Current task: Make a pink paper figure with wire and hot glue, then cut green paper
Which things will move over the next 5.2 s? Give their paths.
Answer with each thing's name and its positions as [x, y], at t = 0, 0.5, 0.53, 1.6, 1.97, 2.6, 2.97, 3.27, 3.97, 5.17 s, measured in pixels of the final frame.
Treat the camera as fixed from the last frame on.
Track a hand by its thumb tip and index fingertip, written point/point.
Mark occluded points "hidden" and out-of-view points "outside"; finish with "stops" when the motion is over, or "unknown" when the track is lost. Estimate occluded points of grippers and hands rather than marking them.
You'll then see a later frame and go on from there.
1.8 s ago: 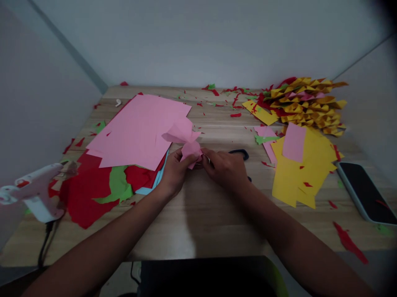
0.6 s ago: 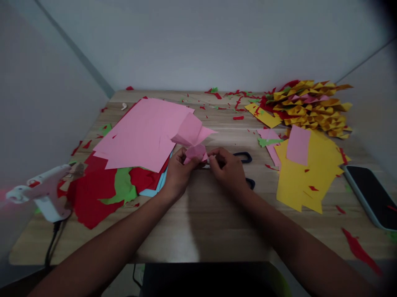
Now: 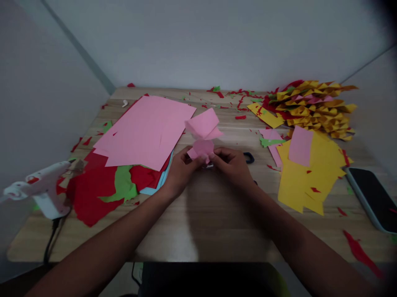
folded pink paper figure: [203, 137] [207, 141] [207, 140] [226, 181] [227, 216] [223, 201] [227, 199] [223, 200] [232, 204] [216, 176]
left hand: [208, 156]/[204, 154] [212, 161]/[209, 157] [211, 160]/[209, 157] [218, 198]/[213, 189] [225, 195]/[225, 185] [217, 191]/[214, 179] [222, 194]/[218, 181] [221, 192]/[218, 178] [228, 198]/[226, 184] [205, 186]/[204, 171]
right hand: [209, 156]/[209, 162] [209, 155]/[216, 166] [209, 155]/[216, 166] [270, 195]/[260, 185] [251, 209]/[248, 196] [233, 193]/[233, 178] [233, 189]/[235, 176] [234, 195]/[234, 182] [244, 197]/[244, 180] [236, 188]/[234, 175]

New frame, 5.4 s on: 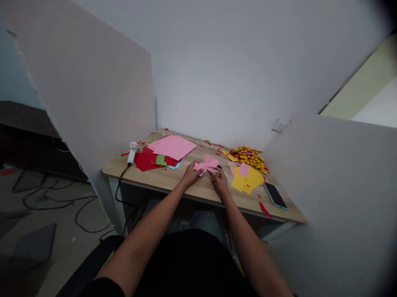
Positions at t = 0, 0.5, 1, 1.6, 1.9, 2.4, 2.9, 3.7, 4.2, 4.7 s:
folded pink paper figure: [207, 166] [208, 171] [205, 178] [210, 173] [209, 168] [204, 166] stops
right hand: [212, 171]/[212, 169] [211, 173]/[211, 170] [210, 173]/[211, 171] [216, 173]/[216, 178] [216, 163]/[216, 161] [211, 163]/[212, 166] [209, 164]/[210, 167] [209, 165]/[209, 167] [208, 165]/[208, 165] [210, 163]/[212, 167]

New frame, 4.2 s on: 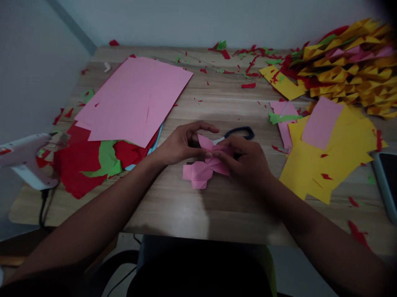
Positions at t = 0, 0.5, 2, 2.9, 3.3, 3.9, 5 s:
folded pink paper figure: [208, 162] [210, 157] [206, 160] [211, 147] [217, 151] [216, 148] [209, 145]
left hand: [213, 158]/[217, 133] [212, 150]/[203, 144] [213, 158]/[208, 139] [212, 143]/[207, 144] [213, 146]/[211, 144] [213, 149]/[209, 148] [197, 127]/[190, 134]
right hand: [213, 154]/[214, 152] [220, 149]/[226, 156] [210, 157]/[219, 160] [218, 152]/[222, 155] [214, 154]/[214, 156] [216, 154]/[219, 160] [226, 144]/[226, 144]

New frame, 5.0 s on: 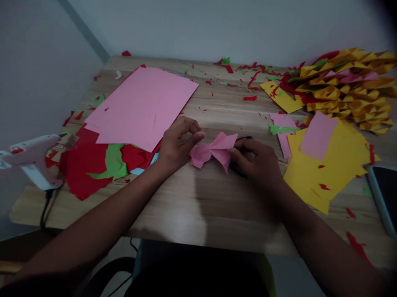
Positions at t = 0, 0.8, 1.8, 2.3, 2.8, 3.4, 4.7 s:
folded pink paper figure: [213, 151] [214, 144] [215, 148] [208, 157] [207, 156] [194, 147] [194, 147]
left hand: [203, 134]/[196, 140] [215, 148]/[206, 136] [213, 146]/[204, 119] [211, 143]/[205, 126] [209, 138]/[209, 140] [191, 124]/[186, 122] unknown
right hand: [229, 151]/[229, 151] [227, 153]/[225, 144] [227, 154]/[220, 157] [224, 159]/[215, 164] [224, 157]/[216, 160] [243, 139]/[238, 133] [216, 157]/[222, 143]

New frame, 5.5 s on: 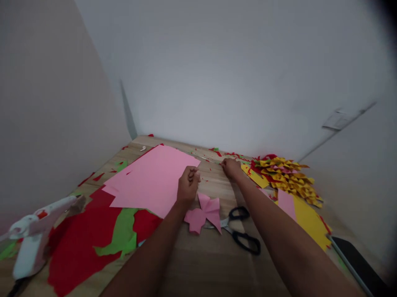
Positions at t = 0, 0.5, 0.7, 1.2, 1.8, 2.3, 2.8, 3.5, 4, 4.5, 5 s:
short thin wire: hidden hidden hidden hidden hidden hidden [204, 160] [224, 145] [252, 175] [256, 264] outside
left hand: [200, 170]/[199, 172] [203, 176]/[201, 178] [202, 174]/[200, 179] [202, 172]/[200, 183] [200, 170]/[199, 181] [197, 169]/[197, 179] [192, 166]/[192, 177] [193, 165]/[192, 177] [229, 186]/[226, 179] [252, 264]/[242, 260] [196, 243]/[181, 229]
right hand: [222, 166]/[224, 161] [228, 171]/[230, 166] [231, 165]/[233, 161] [210, 155]/[213, 151] [209, 156]/[211, 153] [207, 159]/[210, 156] [202, 159]/[206, 157] [229, 137]/[229, 133] [256, 175]/[254, 170] [269, 282]/[254, 271] outside

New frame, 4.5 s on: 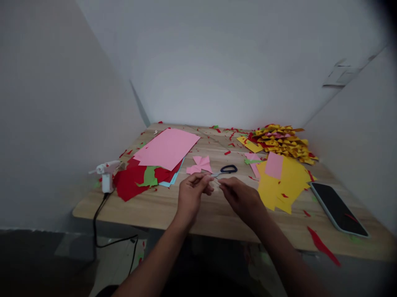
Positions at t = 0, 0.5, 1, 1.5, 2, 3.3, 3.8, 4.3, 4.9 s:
short thin wire: [216, 179] [225, 209] [247, 159] [249, 126] [215, 151] [211, 162] [210, 164] stops
left hand: [210, 175]/[209, 178] [182, 171]/[176, 169] [199, 154]/[192, 157] [207, 146]/[200, 148] [213, 153]/[212, 153] [210, 153]/[209, 153] [209, 151]/[205, 154] [209, 151]/[206, 156] [205, 148]/[201, 153]
right hand: [224, 187]/[217, 184] [230, 210]/[227, 213] [259, 154]/[255, 160] [239, 144]/[240, 136] [229, 160]/[219, 152] [219, 164]/[213, 163] [216, 166]/[209, 166] [214, 166]/[208, 168] [216, 165]/[212, 168]

